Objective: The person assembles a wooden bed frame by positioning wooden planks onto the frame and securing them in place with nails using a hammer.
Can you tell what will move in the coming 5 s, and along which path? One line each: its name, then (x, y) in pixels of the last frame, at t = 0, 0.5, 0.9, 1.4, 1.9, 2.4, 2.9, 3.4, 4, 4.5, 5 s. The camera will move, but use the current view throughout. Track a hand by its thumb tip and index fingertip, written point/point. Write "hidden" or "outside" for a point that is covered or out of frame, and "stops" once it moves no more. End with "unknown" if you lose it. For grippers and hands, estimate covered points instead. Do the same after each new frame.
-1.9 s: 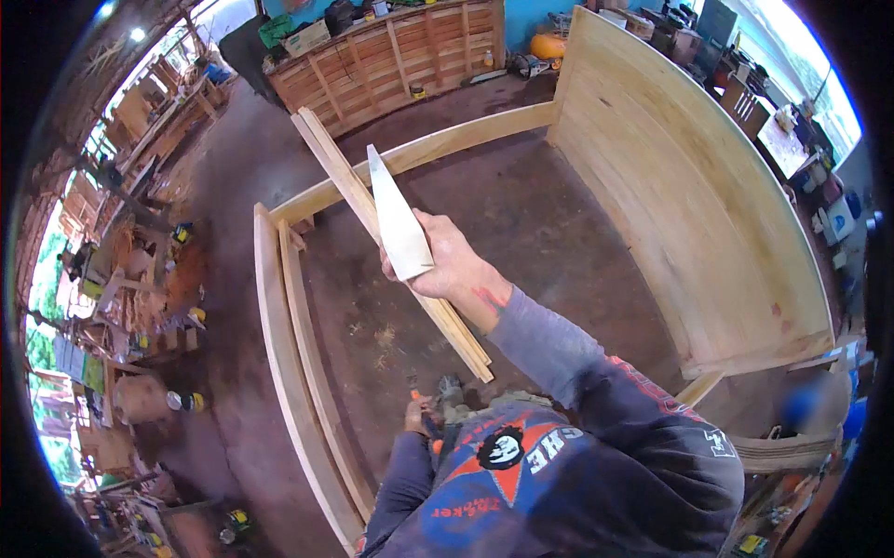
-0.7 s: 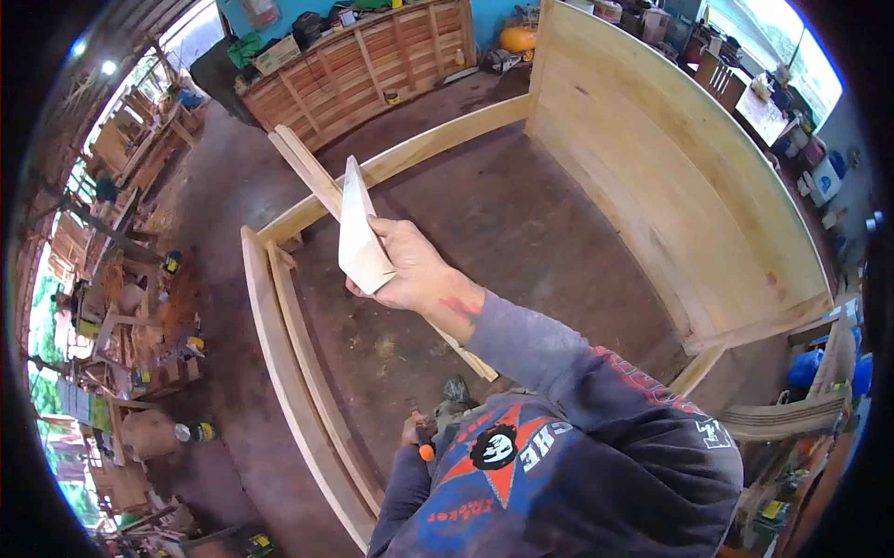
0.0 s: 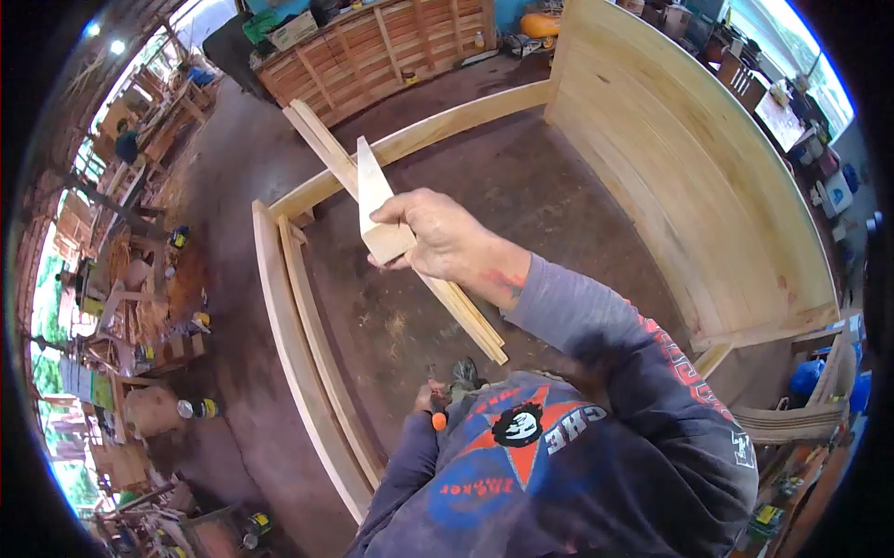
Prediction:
long pale wooden plank: (374, 193) (359, 191) (351, 192) (350, 197) (409, 212) (506, 214) (596, 192) (631, 213) (683, 217) (665, 237) (691, 277)
orange and black claw hammer: (436, 402) (428, 403) (429, 402) (429, 399) (414, 338) (442, 230) (547, 222) (643, 227) (687, 229) (662, 240) (650, 230)
left hand: (440, 382)/(433, 387) (433, 383)/(426, 385) (436, 384)/(428, 389) (436, 380)/(424, 385) (416, 306)/(415, 319) (435, 207)/(445, 212) (538, 190)/(542, 198) (646, 203)/(645, 216) (690, 214)/(685, 220) (667, 227)/(662, 228) (658, 226)/(657, 228)
right hand: (376, 215)/(370, 214) (366, 193)/(357, 195) (365, 188)/(356, 193) (370, 194)/(360, 196) (509, 300)/(496, 289) (661, 346)/(648, 342) (745, 308)/(736, 310) (754, 382)/(752, 385) (764, 370)/(761, 377) (724, 359)/(726, 361) (732, 341)/(733, 349)

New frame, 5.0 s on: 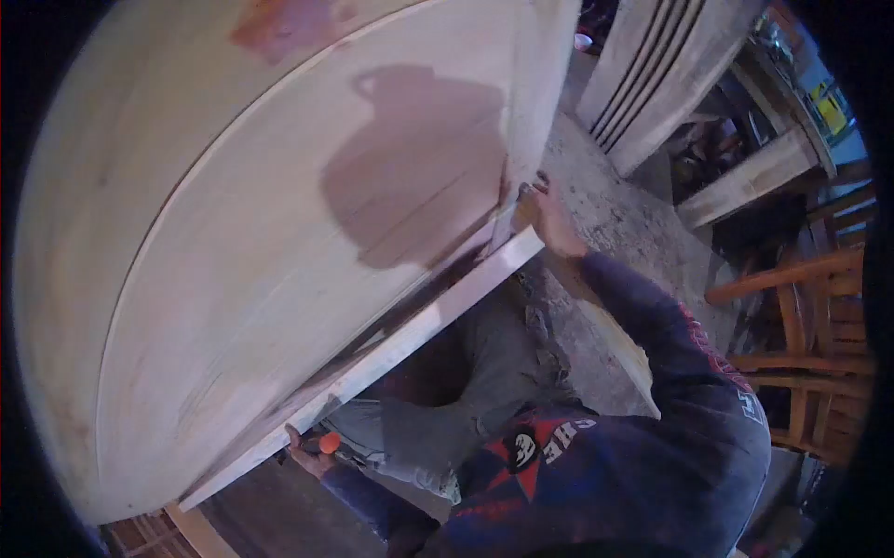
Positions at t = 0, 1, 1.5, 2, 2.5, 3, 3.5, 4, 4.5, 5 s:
long pale wooden plank: (380, 359) (360, 366) (329, 395) (345, 379) (380, 365) (375, 355) stops
orange and black claw hammer: (310, 444) (319, 425) (318, 427) (328, 432) (398, 431) (590, 271) (563, 271) (559, 273) (567, 265) (559, 268)
left hand: (295, 428)/(300, 421) (296, 418)/(297, 405) (294, 418)/(296, 414) (316, 422)/(309, 415) (416, 433)/(399, 424) (439, 318)/(412, 305) (438, 319)/(414, 301) (435, 314)/(411, 297) (437, 318)/(414, 303) (440, 320)/(416, 305)
right hand: (522, 198)/(532, 182) (530, 242)/(538, 231) (565, 227)/(569, 223) (535, 241)/(530, 231) (413, 440)/(395, 406) (568, 248)/(569, 237) (556, 238)/(556, 236) (532, 238)/(536, 239) (545, 243)/(550, 244) (544, 239)/(548, 240)

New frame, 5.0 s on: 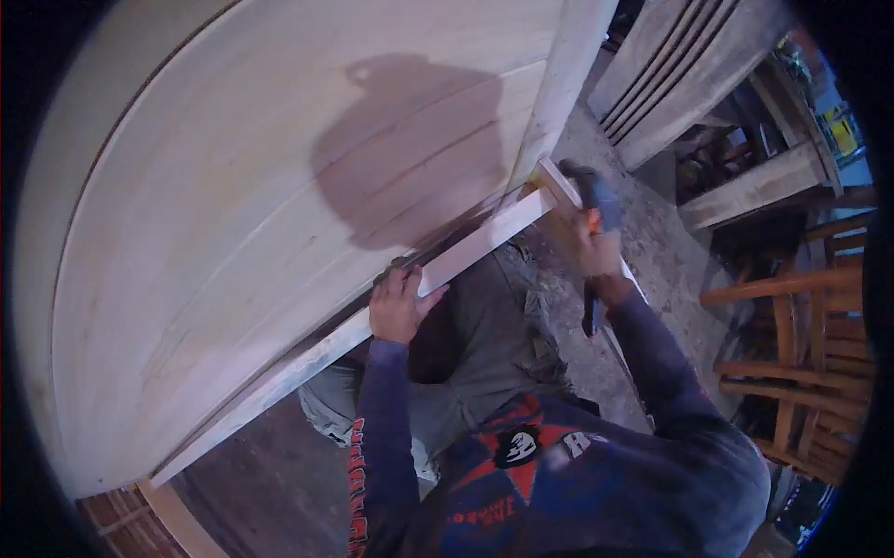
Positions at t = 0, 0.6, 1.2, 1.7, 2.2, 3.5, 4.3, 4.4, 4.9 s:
long pale wooden plank: (360, 326) (353, 334) (346, 337) (361, 331) (363, 327) (335, 349) (335, 341) stops
orange and black claw hammer: (592, 240) (583, 252) (586, 244) (599, 237) (607, 232) (624, 270) (602, 240) (613, 269) (602, 252)
left hand: (444, 290)/(417, 271) (444, 294)/(416, 273) (439, 295)/(413, 275) (447, 292)/(422, 272) (450, 288)/(425, 268) (427, 303)/(406, 291) (423, 298)/(403, 296) (423, 297)/(404, 295) (420, 294)/(401, 285)
right hand: (580, 205)/(581, 208) (560, 224)/(564, 229) (559, 219)/(564, 230) (586, 209)/(579, 220) (599, 202)/(600, 201) (619, 294)/(612, 288) (593, 257)/(585, 244) (600, 287)/(596, 274) (593, 283)/(592, 261)

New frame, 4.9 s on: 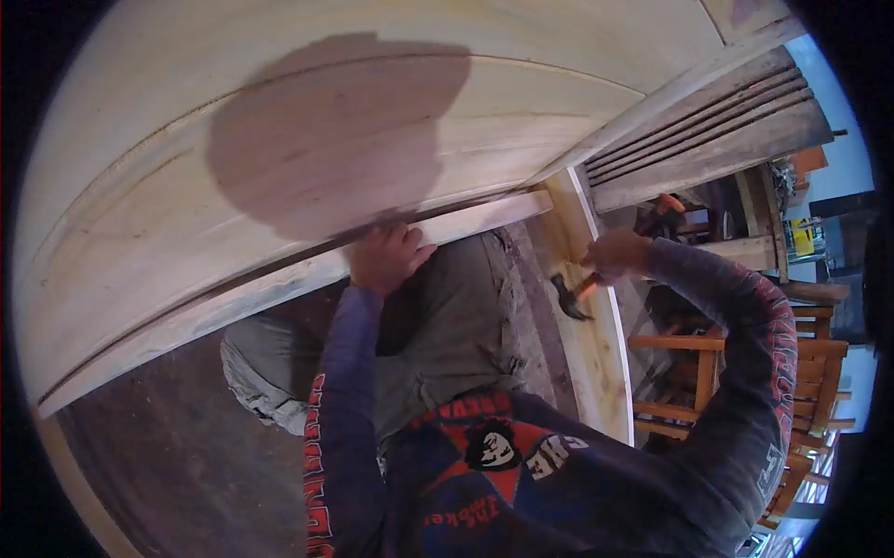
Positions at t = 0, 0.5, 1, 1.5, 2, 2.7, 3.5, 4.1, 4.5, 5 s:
long pale wooden plank: (314, 273) (312, 273) (315, 271) (316, 266) (319, 267) (321, 266) (341, 258) (335, 258) (327, 262) (323, 264)
orange and black claw hammer: (610, 262) (606, 262) (608, 252) (597, 207) (600, 212) (600, 251) (594, 249) (588, 242) (583, 247) (559, 255)
left hand: (431, 252)/(413, 237) (420, 255)/(411, 229) (425, 250)/(414, 228) (424, 247)/(412, 223) (424, 246)/(411, 226) (428, 248)/(414, 227) (428, 244)/(422, 218) (426, 243)/(418, 218) (424, 247)/(413, 223) (421, 248)/(413, 224)
right hand: (597, 287)/(598, 268) (602, 288)/(595, 270) (590, 269)/(587, 259) (587, 263)/(584, 251) (581, 227)/(578, 215) (582, 267)/(583, 257) (596, 234)/(584, 241) (589, 225)/(576, 232) (593, 226)/(574, 237) (563, 226)/(557, 241)

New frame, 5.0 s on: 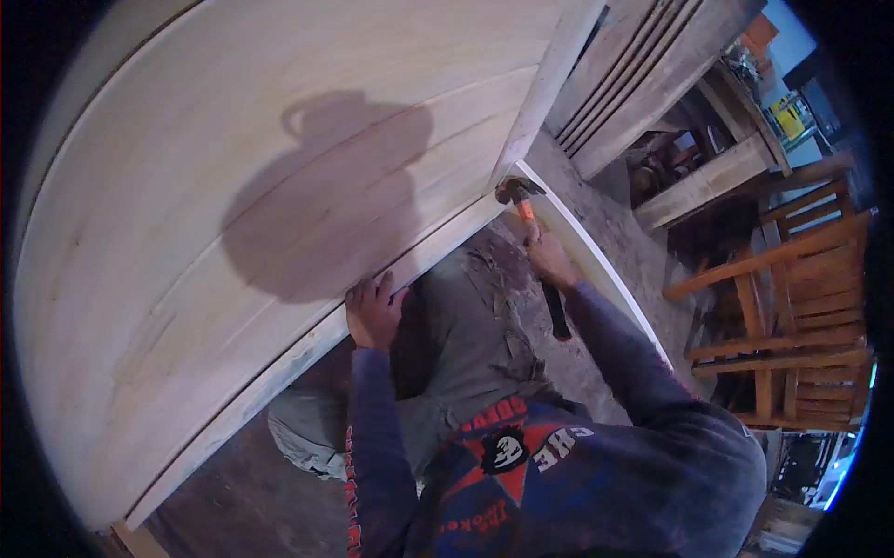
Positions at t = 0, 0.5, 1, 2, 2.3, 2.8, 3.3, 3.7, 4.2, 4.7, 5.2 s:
long pale wooden plank: (324, 335) (321, 338) (320, 340) (315, 344) (319, 341) (317, 342) (320, 339) (322, 337) (334, 328) (359, 306) (365, 300)
orange and black claw hammer: (538, 248) (541, 242) (544, 238) (541, 242) (549, 234) (549, 241) (614, 279) (566, 225) (552, 337) (512, 294) (511, 280)
right hand: (529, 220)/(533, 235) (534, 214)/(536, 233) (536, 218)/(534, 232) (525, 219)/(531, 235) (541, 199)/(541, 227) (537, 214)/(541, 238) (607, 297)/(601, 289) (555, 230)/(548, 223) (542, 341)/(551, 348) (506, 284)/(503, 298) (499, 271)/(491, 280)

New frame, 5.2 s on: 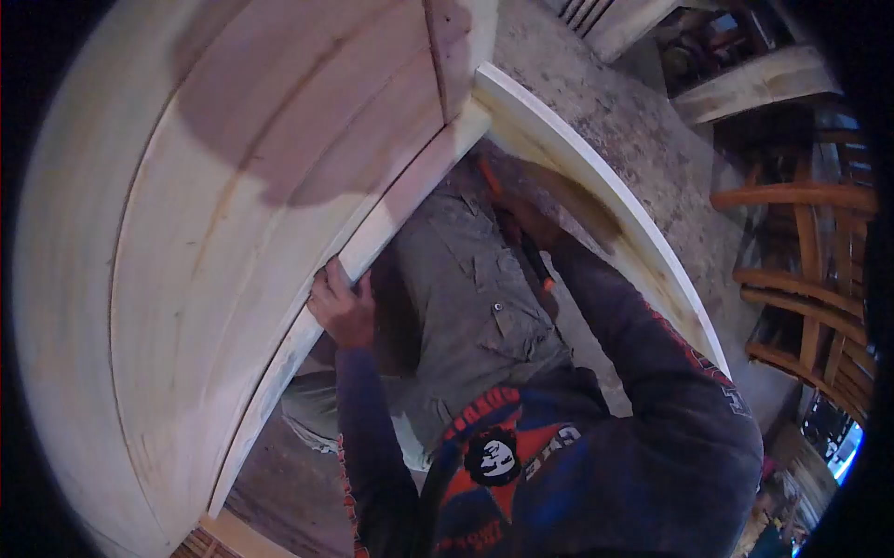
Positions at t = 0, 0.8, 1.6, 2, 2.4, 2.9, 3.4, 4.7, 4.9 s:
long pale wooden plank: (320, 303) (312, 312) (305, 329) (305, 336) (302, 338) (307, 329) stops
orange and black claw hammer: (511, 218) (540, 257) (543, 168) (551, 169) (553, 170) (544, 243) (512, 218) stops
right hand: (492, 210)/(487, 219) (533, 266)/(535, 264) (546, 193)/(538, 151) (539, 175)/(529, 135) (550, 188)/(546, 141) (539, 246)/(529, 245) (507, 199)/(493, 198) (506, 203)/(483, 198) (502, 200)/(483, 194)

